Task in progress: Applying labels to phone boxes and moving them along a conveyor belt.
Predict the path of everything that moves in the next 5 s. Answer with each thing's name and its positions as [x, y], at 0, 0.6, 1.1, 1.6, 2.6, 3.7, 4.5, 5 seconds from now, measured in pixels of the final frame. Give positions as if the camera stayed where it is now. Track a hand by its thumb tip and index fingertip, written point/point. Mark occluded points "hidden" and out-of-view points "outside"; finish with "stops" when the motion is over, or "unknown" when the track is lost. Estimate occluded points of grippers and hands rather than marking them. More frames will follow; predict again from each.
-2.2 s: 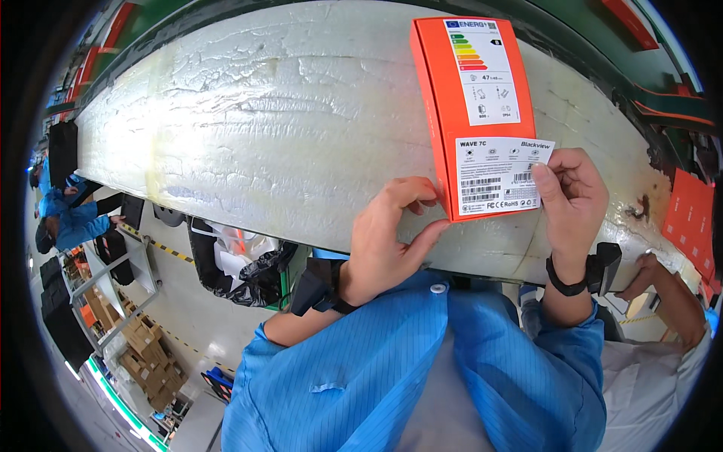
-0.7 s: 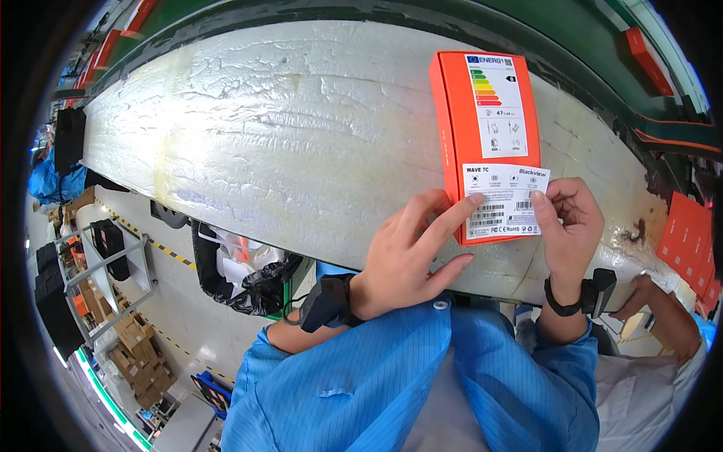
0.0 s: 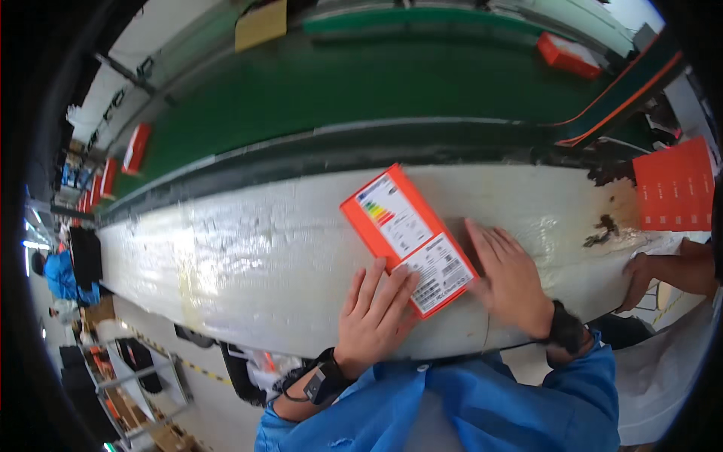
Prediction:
orange phone box: [410, 240] [414, 33] [505, 42] stops
orange phone box: [136, 148] [136, 148] [136, 148] [136, 148] [155, 129] [209, 149] [354, 241] [354, 241]
white barcode label: [436, 272] [481, 8] outside outside outside outside hidden hidden
white barcode label: hidden hidden hidden [118, 163] [144, 138] [159, 185] [319, 423] [312, 424]
left hand: [410, 308]/[415, 273] [429, 72]/[414, 62] [388, 84]/[378, 66] [232, 170]/[215, 160] [162, 148]/[134, 154] [229, 177]/[177, 170] [372, 311]/[362, 289] [361, 309]/[354, 291]
right hand: [460, 286]/[467, 229] [502, 206]/[501, 199] [500, 204]/[497, 200] [489, 215]/[489, 208] unknown

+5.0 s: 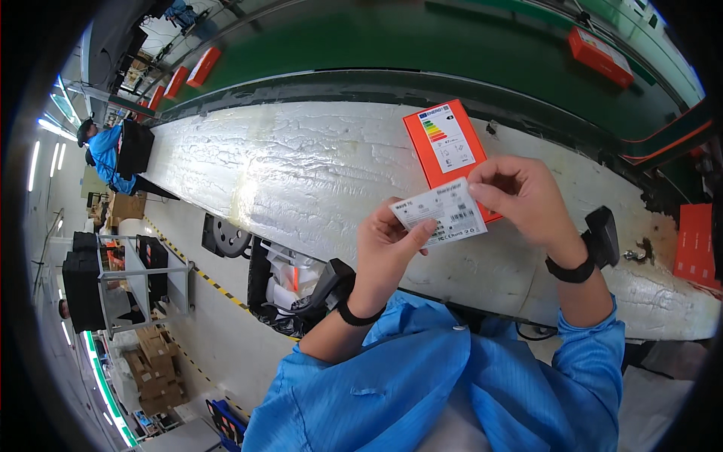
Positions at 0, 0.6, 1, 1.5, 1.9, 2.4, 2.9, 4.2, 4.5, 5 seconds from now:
orange phone box: [450, 153] [450, 153] [450, 153] [450, 153] [450, 153] [450, 153] [450, 153] [446, 156] [469, 160] [521, 34]
white barcode label: [439, 214] [394, 222] [503, 163] [461, 194] [461, 197] [465, 197] [463, 197] [456, 177] [498, 178] [551, 31]
left hand: [432, 222]/[428, 207] [411, 230]/[408, 224] [244, 295]/[239, 295] [422, 260]/[425, 226] [427, 259]/[430, 222] [427, 259]/[431, 221] [429, 259]/[434, 221] [441, 250]/[445, 209] [433, 229]/[447, 191] [497, 54]/[489, 42]
right hand: [472, 190]/[470, 186] [475, 198]/[477, 184] [539, 158]/[541, 154] [498, 193]/[501, 191] [496, 197]/[502, 193] [498, 194]/[504, 192] [497, 195]/[503, 192] [488, 204]/[507, 169] [502, 212]/[509, 165] [586, 146]/[591, 138]

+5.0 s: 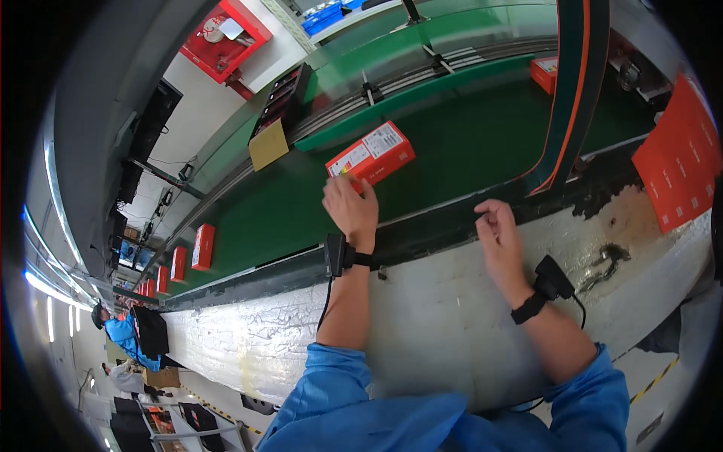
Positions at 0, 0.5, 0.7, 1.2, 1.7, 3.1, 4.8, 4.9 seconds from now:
orange phone box: [371, 157] [372, 128] [411, 169] stops
white barcode label: [383, 140] [386, 114] [386, 114] [386, 114] [386, 114] hidden hidden hidden
white barcode label: hidden hidden hidden [201, 255] [201, 255] [388, 378] [398, 345] [398, 343]
left hand: [368, 187]/[355, 181] [405, 174]/[385, 143] [387, 189]/[375, 167] [260, 268]/[246, 258] [220, 265]/[195, 266] [401, 385]/[387, 353] [342, 400]/[332, 387] [355, 394]/[347, 379]
right hand: [479, 223]/[480, 211] [470, 234]/[469, 222] [470, 233]/[466, 228] [476, 242]/[469, 237] [433, 318]/[420, 301] [409, 369]/[408, 355] [397, 338]/[404, 332] [394, 338]/[401, 331]

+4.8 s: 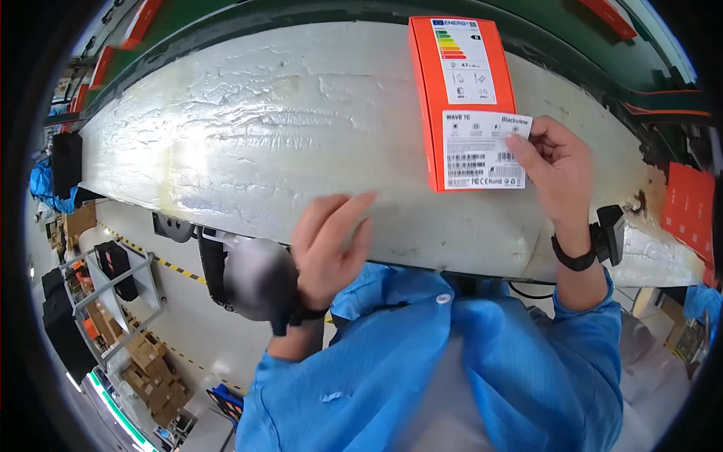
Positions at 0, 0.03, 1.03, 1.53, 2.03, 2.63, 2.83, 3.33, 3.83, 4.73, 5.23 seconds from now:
orange phone box: [463, 102] [463, 102] [463, 102] [463, 102] [462, 101] [460, 99] [459, 99] [457, 97] [459, 97] [470, 94] [533, 58]
white barcode label: [485, 150] [483, 147] [466, 129] [458, 122] [463, 126] [452, 132] [453, 133] [458, 134] [459, 131] [491, 135] [577, 82]
left hand: [337, 219]/[335, 192] [367, 213]/[377, 181] [420, 206]/[430, 176] [422, 210]/[429, 169] [423, 207]/[435, 169] [423, 209]/[434, 168] [423, 209]/[434, 168] [425, 214]/[436, 172] [427, 215]/[445, 176] [435, 209]/[452, 176] [450, 99]/[478, 57]
right hand: [511, 138]/[510, 134] [509, 136]/[508, 132] [505, 138]/[509, 136] [507, 139]/[508, 133] [515, 132]/[512, 131] [510, 137]/[512, 133] [510, 139]/[512, 133] [511, 139]/[512, 133] [509, 138]/[514, 137] [509, 149]/[543, 81] [611, 106]/[591, 89]

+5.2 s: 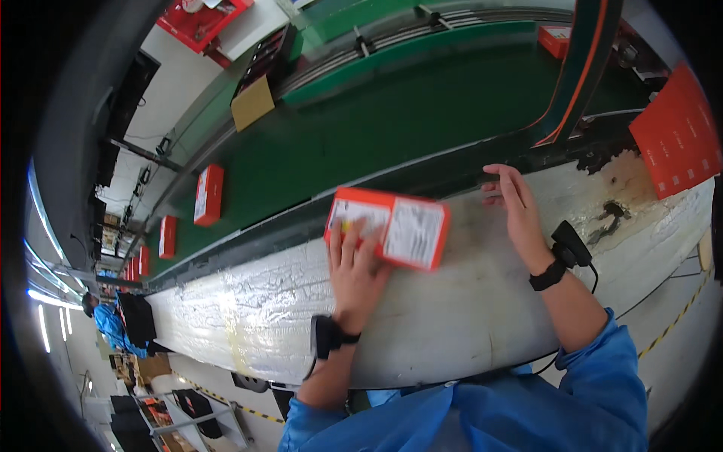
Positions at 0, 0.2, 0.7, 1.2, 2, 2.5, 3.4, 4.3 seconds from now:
orange phone box: [387, 228] [406, 99] [397, 60] [389, 146] stops
orange phone box: [208, 194] [208, 194] [208, 194] [208, 194] [293, 225] [362, 264] stops
white barcode label: [412, 232] [421, 89] [413, 51] [386, 56] [386, 56] hidden hidden hidden
white barcode label: hidden hidden hidden [204, 196] [282, 248] [374, 343] [361, 358] [364, 299]
left hand: [385, 263]/[379, 230] [376, 136]/[354, 114] [419, 117]/[402, 87] [274, 147]/[244, 133] [319, 263]/[283, 243] [399, 354]/[378, 322] [389, 340]/[386, 336] [383, 352]/[365, 327]
right hand: [507, 173]/[488, 170] [488, 182]/[485, 172] [477, 198]/[474, 192] [493, 194]/[489, 188] [473, 204]/[469, 203] [419, 305]/[417, 289] [411, 324]/[406, 319] [393, 258]/[397, 251]

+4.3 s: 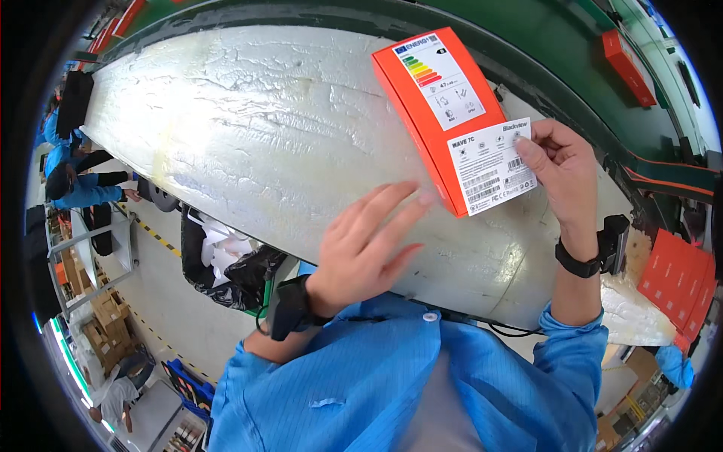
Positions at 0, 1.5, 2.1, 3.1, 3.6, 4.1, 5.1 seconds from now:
orange phone box: [444, 119] [448, 123] [451, 124] [452, 125] [429, 123] outside [551, 1]
white barcode label: [493, 166] [486, 168] [488, 170] [484, 169] [460, 160] outside [575, 7]
left hand: [402, 238]/[415, 196] [418, 232]/[438, 196] [418, 234]/[443, 195] [424, 235]/[449, 192] [418, 219]/[443, 178] outside outside
right hand: [516, 142]/[514, 137] [506, 142]/[506, 134] [505, 144]/[509, 138] [502, 147]/[509, 142] [511, 161]/[520, 109] [588, 120]/[594, 114] [572, 110]/[573, 101]

